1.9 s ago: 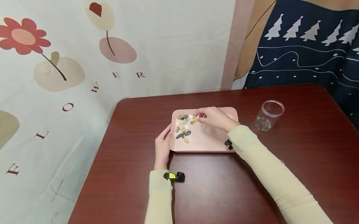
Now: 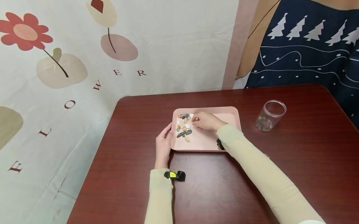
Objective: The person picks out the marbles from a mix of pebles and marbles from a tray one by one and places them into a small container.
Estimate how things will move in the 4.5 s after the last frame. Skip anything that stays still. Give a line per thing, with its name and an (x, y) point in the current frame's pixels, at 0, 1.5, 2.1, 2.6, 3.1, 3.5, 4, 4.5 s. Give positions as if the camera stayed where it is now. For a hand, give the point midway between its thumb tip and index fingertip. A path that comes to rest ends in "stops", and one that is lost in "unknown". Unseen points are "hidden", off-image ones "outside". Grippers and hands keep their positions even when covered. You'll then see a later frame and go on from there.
small glass marble: hidden hidden (194, 124) (194, 123) (196, 124) (198, 126) (201, 128) (206, 130)
right hand: (187, 124) (191, 128) (190, 125) (190, 124) (192, 125) (194, 127) (196, 129) (201, 131)

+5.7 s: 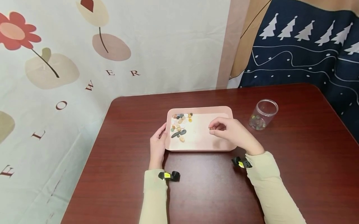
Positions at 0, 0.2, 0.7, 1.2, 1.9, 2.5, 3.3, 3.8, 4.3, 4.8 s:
small glass marble: (210, 129) (212, 128) (217, 125) (224, 120) (234, 115) (242, 112) (251, 110) (255, 108) (265, 102) (272, 101)
right hand: (205, 131) (207, 129) (213, 126) (219, 120) (230, 116) (238, 112) (246, 110) (252, 108) (261, 102) (269, 100)

